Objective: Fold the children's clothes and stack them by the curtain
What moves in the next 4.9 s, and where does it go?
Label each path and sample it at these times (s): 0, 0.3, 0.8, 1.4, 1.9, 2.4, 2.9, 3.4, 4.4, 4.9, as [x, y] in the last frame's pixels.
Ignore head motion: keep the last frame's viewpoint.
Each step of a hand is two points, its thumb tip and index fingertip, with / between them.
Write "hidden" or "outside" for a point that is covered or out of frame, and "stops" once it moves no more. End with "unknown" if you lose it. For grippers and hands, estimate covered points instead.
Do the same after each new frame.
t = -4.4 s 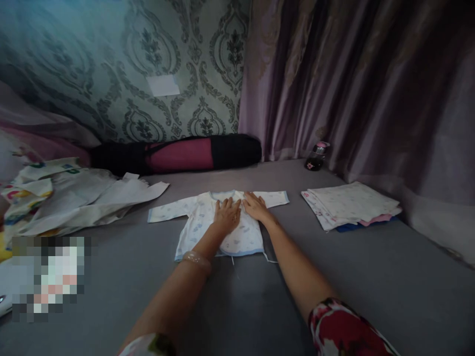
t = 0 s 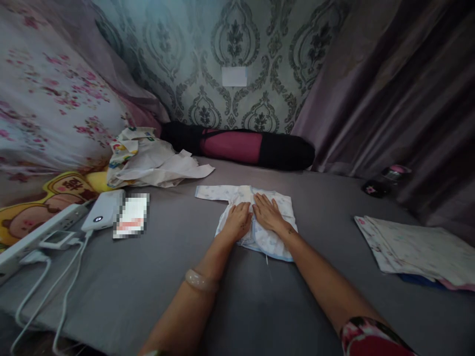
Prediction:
left hand: [250, 214]/[252, 205] [250, 214]/[252, 205] [249, 215]/[251, 205] [249, 214]/[249, 205] [249, 212]/[248, 205] [236, 208]/[241, 201] [232, 205]/[238, 201] [201, 193]/[200, 191] [201, 182]/[210, 185] [202, 176]/[209, 176]
right hand: [254, 206]/[254, 196] [254, 205]/[254, 196] [265, 203]/[273, 196] [275, 201]/[283, 196] [274, 201]/[283, 197] [241, 195]/[244, 187] [241, 197]/[244, 188] [224, 191]/[223, 189] [211, 194]/[206, 195] [235, 196]/[236, 196]

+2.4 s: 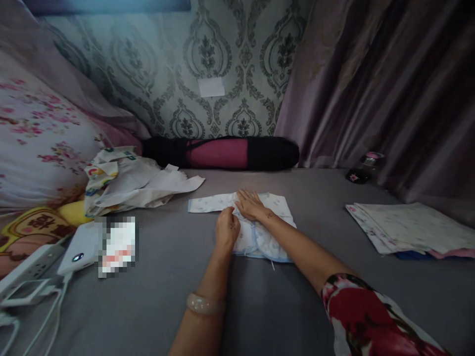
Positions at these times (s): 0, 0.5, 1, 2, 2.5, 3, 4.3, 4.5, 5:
left hand: [232, 216]/[236, 209] [228, 214]/[233, 209] [194, 208]/[193, 205] [192, 196]/[202, 197] [192, 189]/[200, 188] [211, 185]/[216, 182] [234, 204]/[233, 196] [236, 211]/[239, 202] [233, 215]/[233, 203]
right hand: [236, 203]/[237, 193] [236, 204]/[237, 195] [217, 202]/[216, 199] [205, 206]/[200, 208] [230, 204]/[231, 204] [221, 207]/[227, 197] [262, 201]/[260, 200] [268, 199]/[262, 197] [270, 202]/[270, 198]

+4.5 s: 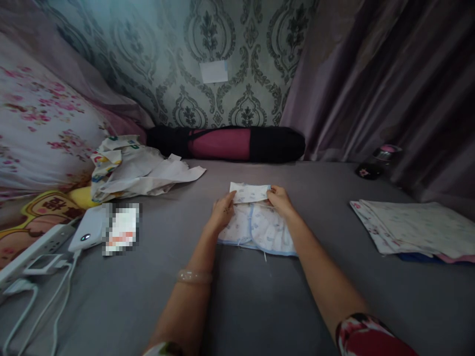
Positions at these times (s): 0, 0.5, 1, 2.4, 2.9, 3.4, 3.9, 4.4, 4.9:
left hand: [234, 202]/[237, 193] [231, 206]/[232, 194] [233, 199]/[234, 187] [251, 196]/[247, 187] [250, 198]/[248, 189] [245, 198]/[240, 189] [245, 204]/[240, 193] [256, 232]/[256, 216] [254, 233]/[252, 215]
right hand: [267, 192]/[262, 190] [270, 195]/[270, 191] [262, 194]/[261, 186] [263, 196]/[264, 187] [262, 197]/[264, 190] [270, 194]/[273, 188] [270, 199]/[272, 191] [263, 231]/[262, 215] [265, 232]/[263, 215]

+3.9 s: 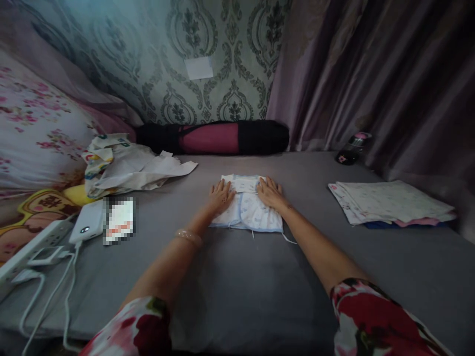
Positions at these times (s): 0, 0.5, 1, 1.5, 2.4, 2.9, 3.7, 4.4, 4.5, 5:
white baby shirt with blue trim: [246, 203] [246, 203] [246, 203] [245, 204] [243, 198] [246, 186] stops
left hand: [235, 192]/[230, 183] [245, 214]/[245, 201] [243, 215]/[241, 201] [210, 215]/[207, 203] [213, 210]/[220, 207] [220, 185]/[226, 179] [223, 180]/[224, 181] [217, 178]/[216, 177] [226, 176]/[225, 174] [241, 184]/[240, 179]
right hand: [258, 186]/[260, 179] [251, 213]/[250, 200] [253, 215]/[251, 200] [278, 210]/[278, 206] [274, 210]/[266, 208] [275, 184]/[269, 176] [272, 179]/[271, 180] [276, 175]/[275, 176] [268, 172]/[267, 172] [245, 186]/[243, 178]

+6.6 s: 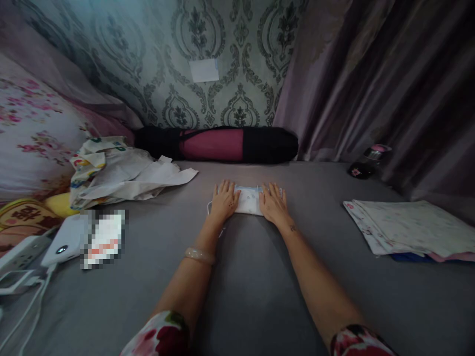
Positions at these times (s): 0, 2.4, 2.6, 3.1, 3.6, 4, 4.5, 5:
left hand: [238, 192]/[233, 183] [215, 194]/[215, 183] [214, 196]/[215, 184] [214, 197]/[214, 184] [211, 195]/[213, 183] [208, 194]/[209, 182] [212, 191]/[214, 180] [232, 200]/[239, 191]
right hand: [261, 195]/[263, 185] [240, 198]/[242, 191] [236, 197]/[240, 189] [229, 198]/[234, 189] [223, 195]/[227, 187] [214, 196]/[219, 188] [220, 195]/[223, 186] [240, 200]/[241, 191]

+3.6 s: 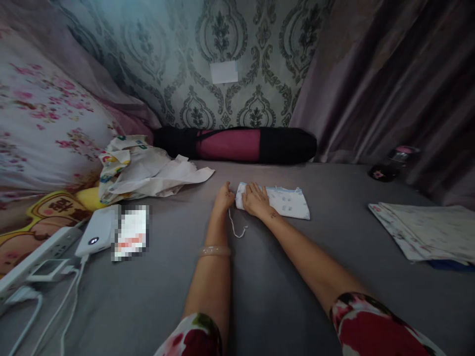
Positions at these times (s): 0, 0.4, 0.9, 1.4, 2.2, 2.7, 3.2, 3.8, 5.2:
left hand: [230, 194]/[230, 182] [227, 193]/[227, 181] [231, 190]/[233, 179] [252, 200]/[257, 191] [261, 195]/[262, 189] [267, 198]/[264, 192] [267, 194]/[263, 188] [261, 196]/[255, 188] [248, 190]/[249, 187]
right hand: [244, 194]/[246, 186] [234, 195]/[237, 187] [240, 193]/[242, 186] [261, 199]/[261, 191] [273, 194]/[274, 186] [275, 197]/[276, 190] [281, 193]/[282, 186] [284, 196]/[287, 190] [290, 196]/[289, 193]

